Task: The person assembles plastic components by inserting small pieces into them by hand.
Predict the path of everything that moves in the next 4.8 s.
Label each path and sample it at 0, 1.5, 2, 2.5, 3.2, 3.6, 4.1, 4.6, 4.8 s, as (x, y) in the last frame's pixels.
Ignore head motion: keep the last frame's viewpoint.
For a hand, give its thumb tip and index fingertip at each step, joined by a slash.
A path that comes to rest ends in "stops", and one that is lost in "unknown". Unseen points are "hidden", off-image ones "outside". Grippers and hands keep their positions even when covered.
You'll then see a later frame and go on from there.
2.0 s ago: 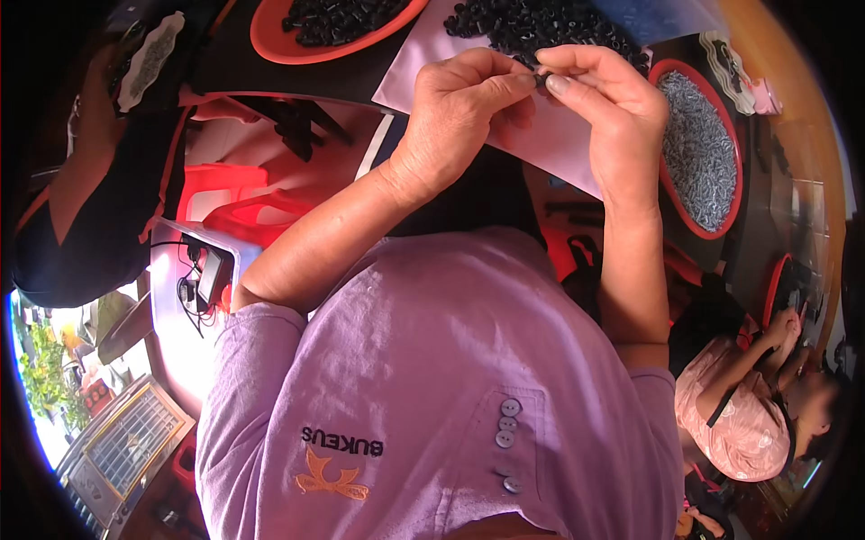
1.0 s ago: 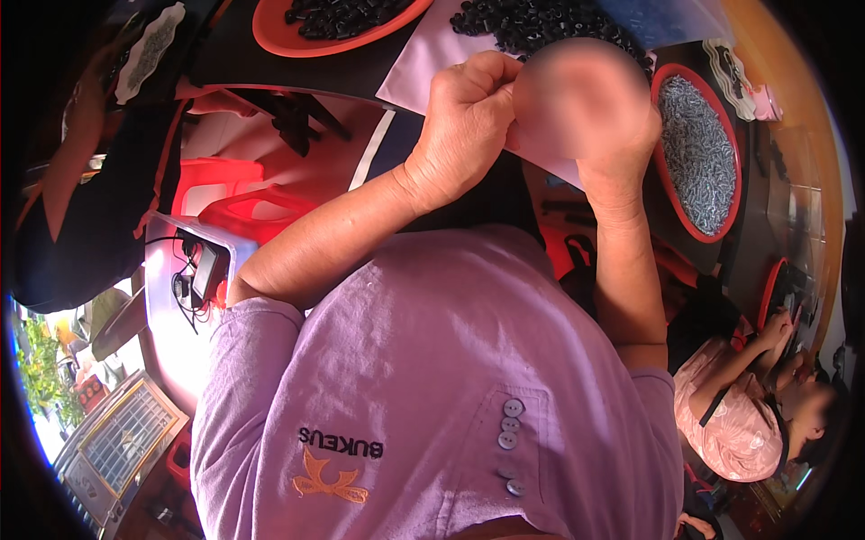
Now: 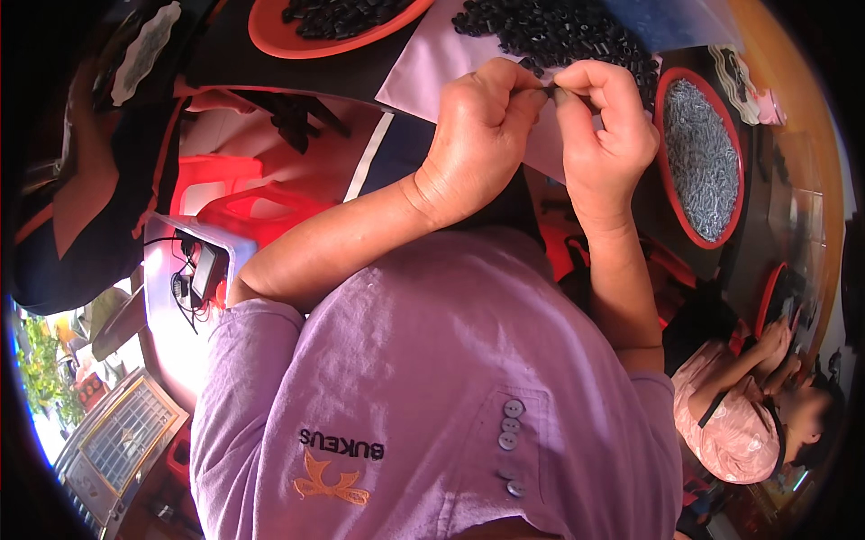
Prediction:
left hand: (536, 93)/(536, 94) (534, 103)/(534, 104) (539, 103)/(537, 103) (531, 99)/(535, 107) (531, 99)/(537, 105) (528, 97)/(533, 106) (542, 96)/(546, 112) stops
right hand: (572, 88)/(567, 74) (575, 93)/(567, 83) (573, 94)/(567, 83) (571, 100)/(566, 84) (542, 110)/(552, 88) (543, 108)/(546, 92) (530, 113)/(554, 89) (529, 114)/(554, 83) (534, 115)/(541, 79)

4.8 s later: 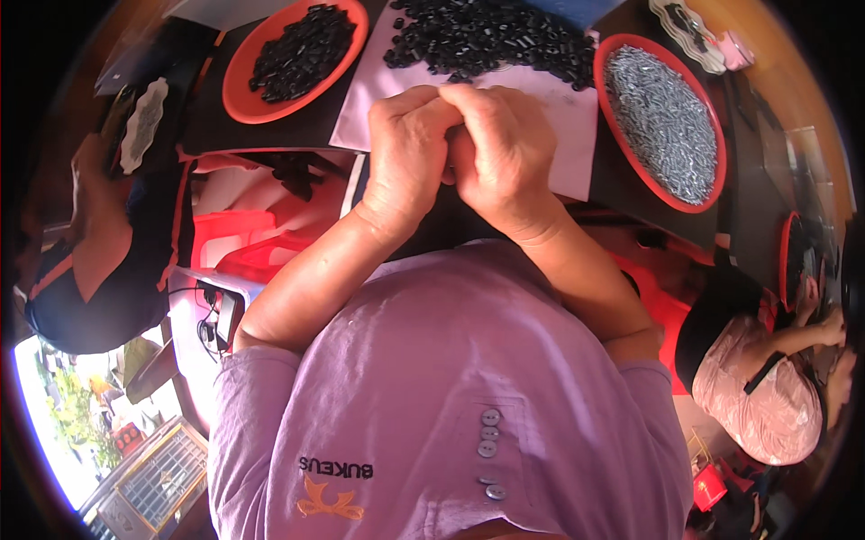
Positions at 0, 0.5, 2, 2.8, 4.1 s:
small black plastic component: hidden hidden (472, 65) (437, 79) (468, 88)
left hand: (468, 108)/(473, 122) (462, 101)/(474, 107) (467, 64)/(479, 69) (427, 85)/(441, 83) (461, 92)/(466, 95)
right hand: (463, 123)/(449, 89) (481, 111)/(468, 82) (486, 77)/(481, 59) (495, 108)/(476, 97) (482, 84)/(477, 64)

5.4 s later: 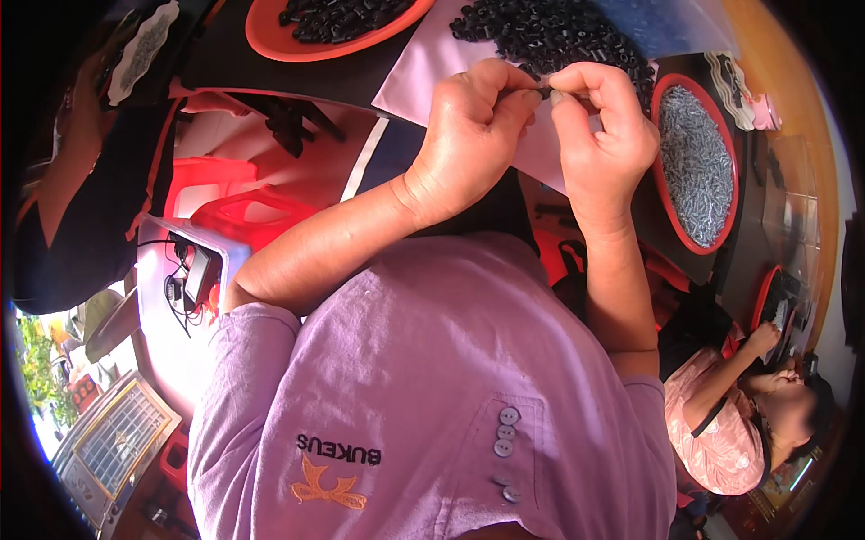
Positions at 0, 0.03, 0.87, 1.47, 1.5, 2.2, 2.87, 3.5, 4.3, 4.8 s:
small black plastic component: (545, 92) (544, 92) (543, 92) (540, 97) (541, 97) (548, 105) (552, 118) hidden hidden hidden
left hand: (532, 99)/(529, 101) (532, 99)/(530, 101) (528, 98)/(529, 99) (525, 100)/(525, 104) (523, 101)/(523, 105) (537, 107)/(536, 109) (537, 119)/(537, 126) (529, 118)/(535, 121) (522, 99)/(532, 113) (514, 100)/(517, 110)
right hand: (569, 96)/(563, 75) (569, 96)/(562, 75) (568, 91)/(559, 81) (566, 97)/(554, 81) (566, 97)/(555, 80) (572, 101)/(562, 85) (577, 113)/(559, 99) (538, 124)/(541, 96) (511, 118)/(534, 91) (515, 108)/(535, 84)

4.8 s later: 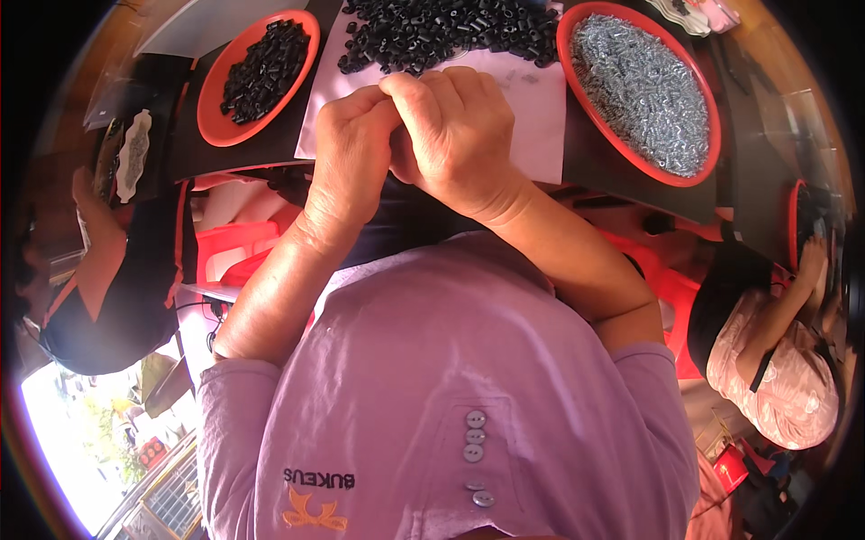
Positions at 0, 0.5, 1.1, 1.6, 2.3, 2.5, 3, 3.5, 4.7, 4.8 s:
small black plastic component: hidden hidden hidden hidden hidden hidden hidden (395, 90) (410, 117) (417, 119)
left hand: (401, 107)/(415, 113) (393, 100)/(410, 106) (435, 61)/(438, 42) (501, 75)/(502, 81) (345, 76)/(343, 76) (369, 51)/(365, 41) (385, 44)/(378, 33) (387, 97)/(386, 84) (402, 114)/(411, 120) (404, 118)/(419, 123)
right hand: (398, 115)/(397, 87) (413, 113)/(388, 88) (576, 65)/(578, 45) (519, 82)/(510, 59) (430, 92)/(432, 80) (435, 94)/(436, 82) (421, 113)/(420, 108) (446, 78)/(451, 66) (421, 128)/(408, 106) (421, 125)/(406, 106)

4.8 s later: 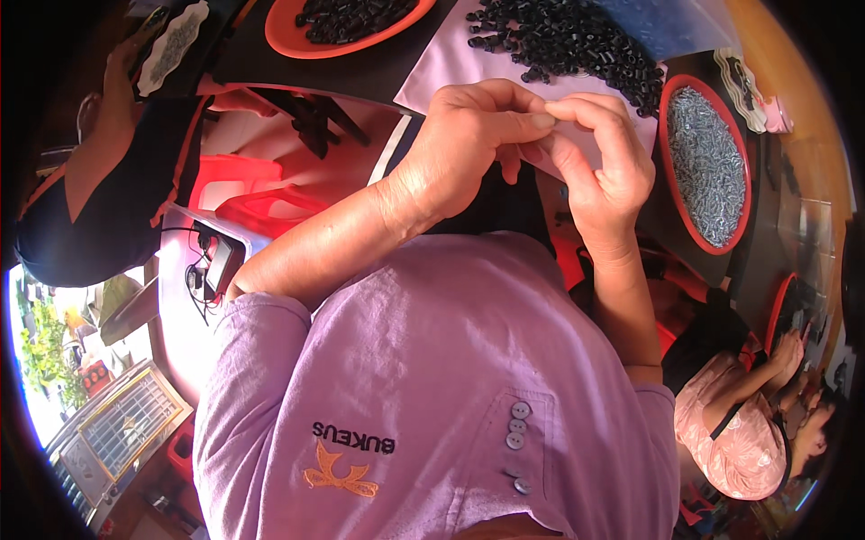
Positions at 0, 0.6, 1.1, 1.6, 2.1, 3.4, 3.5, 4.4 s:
small black plastic component: (553, 119) (499, 89) (526, 27) (537, 33) (537, 37) (549, 89) stops
left hand: (542, 113)/(546, 121) (485, 84)/(503, 98) (509, 26)/(533, 36) (522, 30)/(540, 39) (524, 34)/(540, 44) (539, 95)/(540, 94) stops
right hand: (551, 125)/(556, 105) (545, 81)/(540, 75) (517, 121)/(507, 104) (537, 120)/(525, 108) (529, 125)/(522, 115) (564, 90)/(550, 71) (561, 93)/(550, 70) (575, 91)/(558, 72)

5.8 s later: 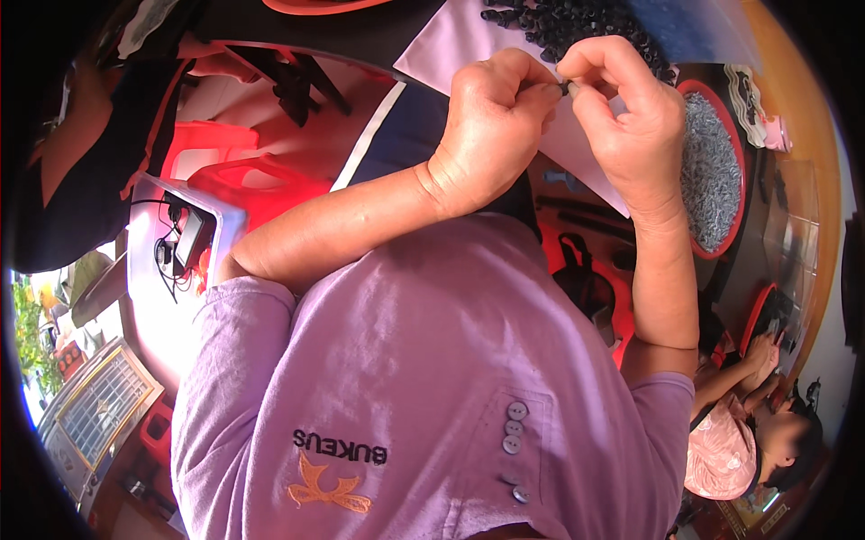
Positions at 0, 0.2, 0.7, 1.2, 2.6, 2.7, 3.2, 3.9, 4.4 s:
small black plastic component: (565, 88) (567, 88) (574, 95) (575, 105) hidden hidden hidden (566, 88) (574, 86)
left hand: (555, 90)/(552, 96) (552, 96)/(551, 98) (558, 106)/(558, 104) (563, 114)/(560, 115) (546, 107)/(552, 108) (545, 104)/(551, 105) (543, 103)/(555, 103) (557, 89)/(564, 99) (564, 91)/(569, 102)
right hand: (584, 82)/(571, 65) (582, 82)/(577, 57) (591, 92)/(588, 73) (593, 101)/(583, 84) (553, 121)/(568, 90) (545, 119)/(563, 89) (548, 102)/(562, 86) (571, 96)/(581, 75) (575, 103)/(585, 77)

